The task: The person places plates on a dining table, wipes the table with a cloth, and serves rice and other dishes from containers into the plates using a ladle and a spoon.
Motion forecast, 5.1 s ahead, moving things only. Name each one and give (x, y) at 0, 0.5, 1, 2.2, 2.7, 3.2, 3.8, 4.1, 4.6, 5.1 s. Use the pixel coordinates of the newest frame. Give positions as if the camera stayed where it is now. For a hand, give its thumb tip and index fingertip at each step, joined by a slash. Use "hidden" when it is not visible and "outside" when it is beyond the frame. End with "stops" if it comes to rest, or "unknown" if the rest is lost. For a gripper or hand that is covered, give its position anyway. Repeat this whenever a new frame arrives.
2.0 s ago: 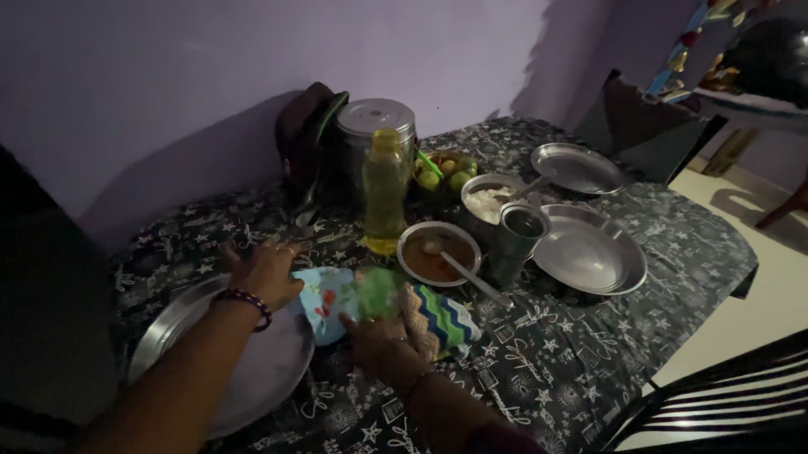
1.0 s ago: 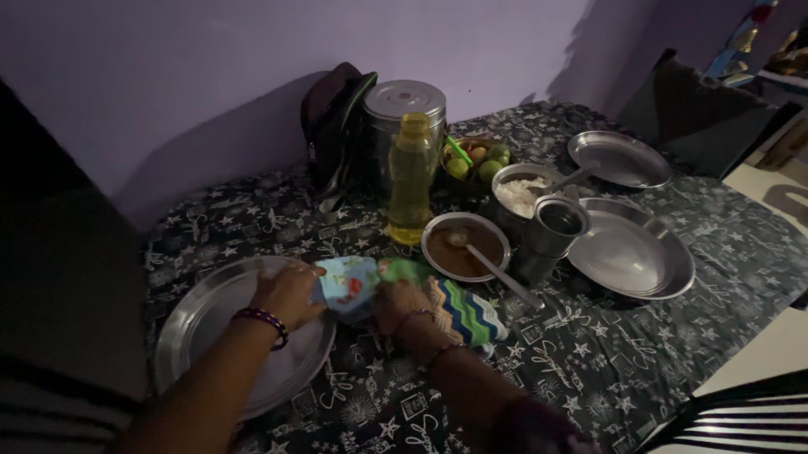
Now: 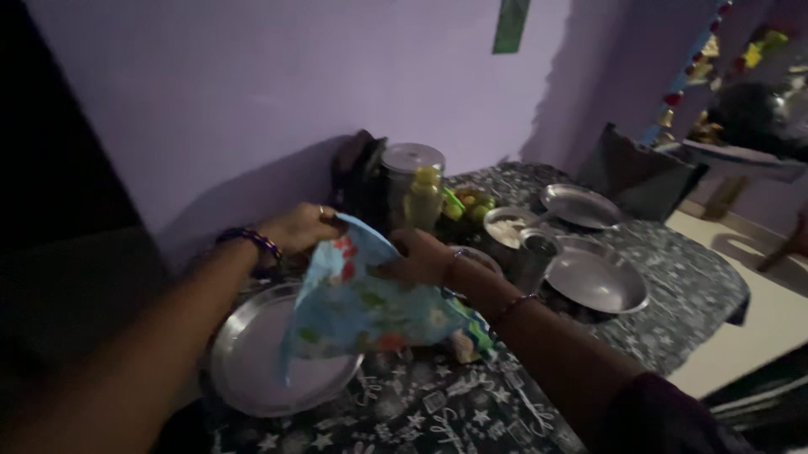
light blue floral cloth: (360, 303) (98, 282) outside outside outside outside outside outside outside outside
left hand: (341, 237)/(342, 239) (34, 167)/(48, 171) outside outside outside outside outside outside (2, 449)/outside (26, 435)/outside
right hand: (378, 275)/(387, 267) (194, 261)/(199, 239) outside outside outside outside outside outside/(27, 431) outside outside

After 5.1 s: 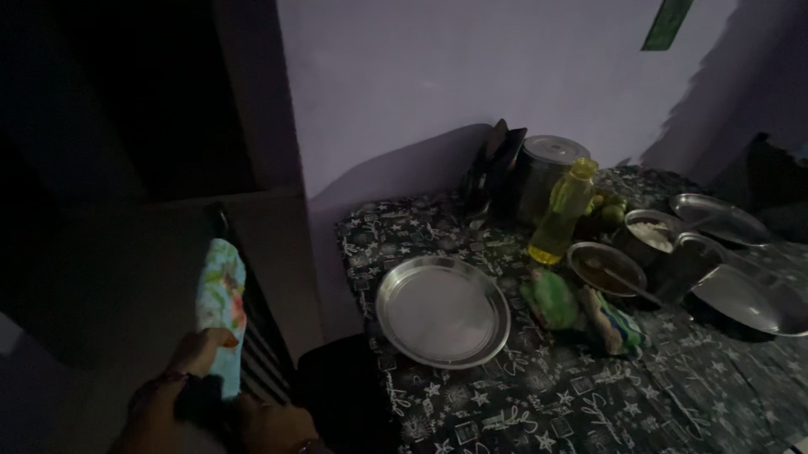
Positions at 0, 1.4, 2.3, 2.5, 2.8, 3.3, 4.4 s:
light blue floral cloth: (222, 303) (282, 298) stops
multicolour zigzag cloth: (612, 323) (612, 323) (587, 313) (584, 316) (584, 303) (642, 276) (754, 347)
left hand: (247, 338)/(205, 334) (409, 236)/(380, 215) (553, 251)/(540, 255) (548, 257)/(537, 254) (549, 266)/(538, 258) (589, 299)/(566, 253) (662, 294)/(651, 284)
right hand: (245, 419)/(262, 414) (526, 291)/(519, 273) (597, 353)/(578, 322) (593, 343)/(587, 337) (583, 302)/(587, 304) (649, 240)/(631, 250) (742, 293)/(731, 279)

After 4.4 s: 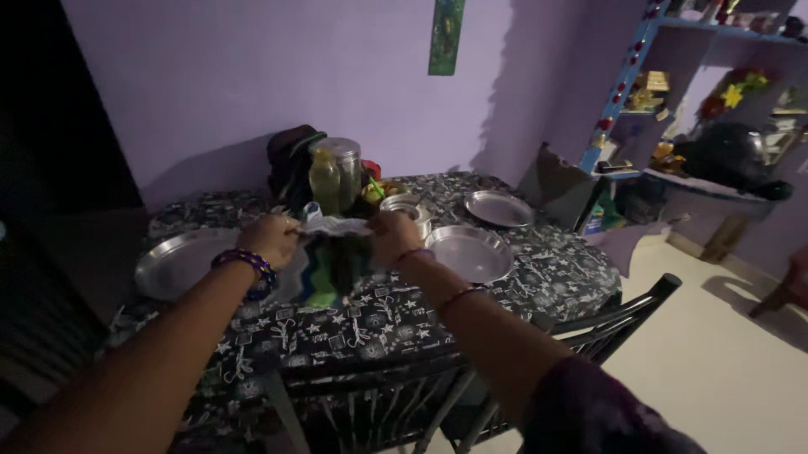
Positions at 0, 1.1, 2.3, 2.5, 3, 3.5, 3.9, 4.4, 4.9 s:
multicolour zigzag cloth: (328, 262) (378, 279) (370, 315) (375, 343) (391, 392) (390, 385) (381, 391) (382, 412) (373, 430)
black metal chair: (366, 406) (366, 406) (366, 406) (366, 406) (366, 406) (366, 406) (385, 430) (385, 448) (377, 452)
left hand: (300, 235)/(303, 231) (266, 223)/(261, 213) (283, 302)/(299, 278) (294, 338)/(317, 319) (302, 426)/(337, 409) (329, 388)/(326, 373) (324, 410)/(335, 366) (314, 424)/(337, 390) (311, 429)/(323, 417)
right hand: (368, 233)/(368, 225) (399, 185)/(398, 174) (459, 281)/(447, 277) (464, 318)/(455, 315) (467, 374)/(466, 369) (439, 349)/(441, 336) (408, 386)/(401, 367) (414, 395)/(397, 385) (407, 415)/(384, 397)

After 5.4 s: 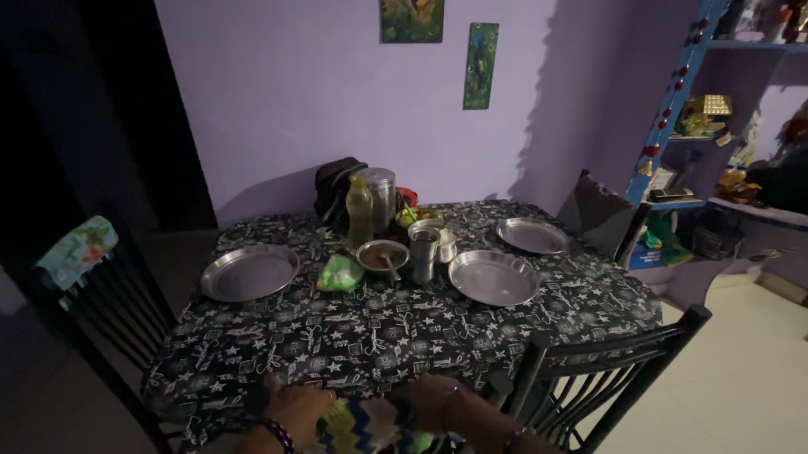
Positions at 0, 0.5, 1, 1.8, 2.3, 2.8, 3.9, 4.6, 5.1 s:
multicolour zigzag cloth: (364, 425) (384, 422) (370, 378) (563, 298) (641, 340) (654, 354) (640, 348) (652, 330) (652, 330)
black metal chair: (372, 446) (421, 412) (421, 412) (421, 412) (421, 412) (421, 412) (421, 412) hidden hidden
left hand: (313, 422)/(325, 408) (332, 406)/(292, 410) (311, 342)/(304, 339) (480, 287)/(474, 249) (541, 327)/(529, 300) (537, 358)/(536, 336) (520, 353)/(516, 344) (540, 322)/(520, 294) (454, 273)/(439, 250)
right hand: (404, 425)/(396, 404) (421, 388)/(423, 381) (423, 323)/(410, 320) (600, 283)/(588, 253) (636, 322)/(624, 310) (620, 342)/(606, 325) (611, 338)/(592, 333) (594, 330)/(571, 306) (551, 287)/(544, 274)

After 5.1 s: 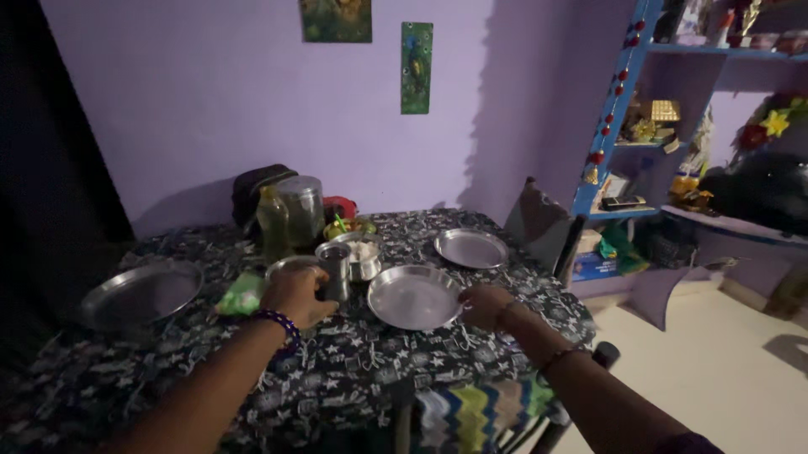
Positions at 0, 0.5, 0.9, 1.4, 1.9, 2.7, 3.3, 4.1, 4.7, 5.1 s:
green floral cloth: (241, 295) (241, 295) (241, 295) (241, 295) (241, 295) (241, 295) (241, 295) (252, 322) (271, 314) (301, 324)
left hand: (333, 305)/(322, 277) (257, 284)/(251, 262) (201, 330)/(197, 310) (209, 375)/(209, 365) (217, 388)/(217, 387) (220, 387)/(221, 384) (218, 386)/(219, 382) (239, 333)/(230, 311) (256, 289)/(262, 285) (280, 276)/(294, 268)
right hand: (465, 315)/(462, 299) (354, 285)/(355, 270) (304, 302)/(316, 291) (274, 324)/(275, 297) (262, 349)/(252, 334) (285, 349)/(273, 331) (280, 343)/(272, 328) (247, 307)/(249, 302) (267, 271)/(266, 257) (323, 274)/(324, 267)

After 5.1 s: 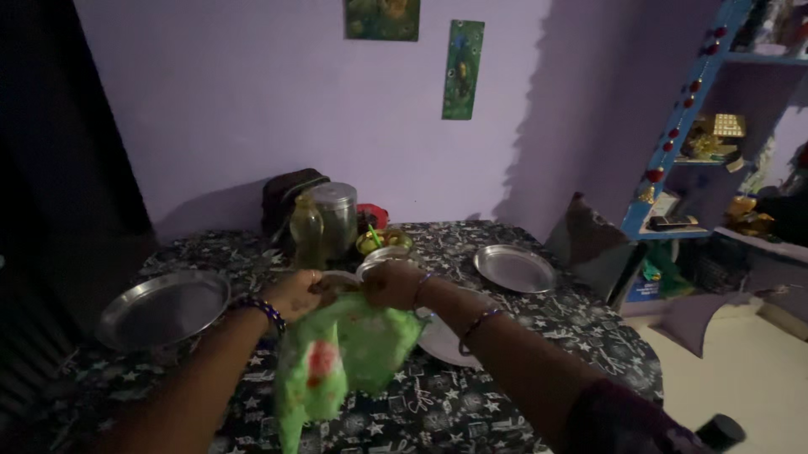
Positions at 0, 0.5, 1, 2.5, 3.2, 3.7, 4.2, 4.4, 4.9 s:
green floral cloth: (343, 353) (425, 364) (499, 349) (623, 271) (660, 239) (655, 223) (631, 192) (618, 189) (626, 220)
left hand: (319, 299)/(332, 290) (375, 309)/(360, 297) (468, 295)/(449, 271) (585, 230)/(583, 222) (626, 200)/(616, 190) (626, 171)/(625, 164) (598, 146)/(601, 142) (585, 142)/(587, 142) (612, 184)/(616, 171)
right hand: (372, 302)/(371, 293) (461, 292)/(465, 283) (572, 301)/(567, 290) (697, 233)/(694, 228) (728, 203)/(725, 199) (716, 191)/(711, 187) (688, 174)/(677, 155) (668, 173)/(657, 155) (669, 225)/(659, 222)

